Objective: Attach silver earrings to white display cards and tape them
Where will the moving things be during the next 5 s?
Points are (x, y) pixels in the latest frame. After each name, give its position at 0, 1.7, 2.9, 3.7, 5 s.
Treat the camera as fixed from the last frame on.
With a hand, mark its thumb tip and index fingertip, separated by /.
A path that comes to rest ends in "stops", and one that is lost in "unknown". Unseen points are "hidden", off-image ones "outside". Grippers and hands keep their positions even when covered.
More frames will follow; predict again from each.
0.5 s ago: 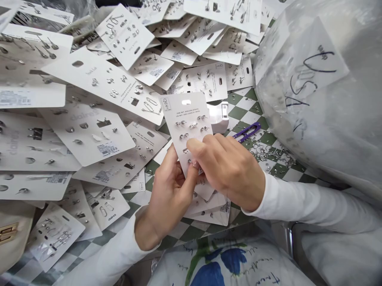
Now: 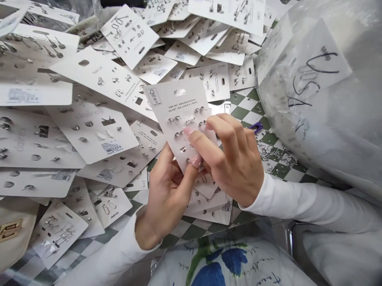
white display card with silver earrings: (184, 125) (156, 119) (184, 131) (190, 135) (190, 135)
left hand: (203, 157)/(197, 140) (179, 146)/(177, 137) (202, 152)/(191, 136) (206, 152)/(197, 137) (206, 152)/(197, 138)
right hand: (207, 142)/(184, 136) (223, 97)/(217, 87) (219, 108)/(222, 114) (232, 98)/(229, 110) (229, 100)/(228, 108)

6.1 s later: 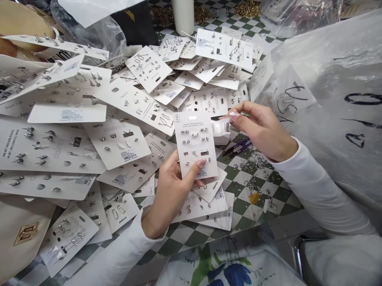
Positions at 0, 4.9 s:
white display card with silver earrings: (196, 145) (210, 157)
left hand: (210, 159)/(201, 148) (199, 163)/(195, 146)
right hand: (230, 114)/(232, 122) (233, 130)/(226, 140)

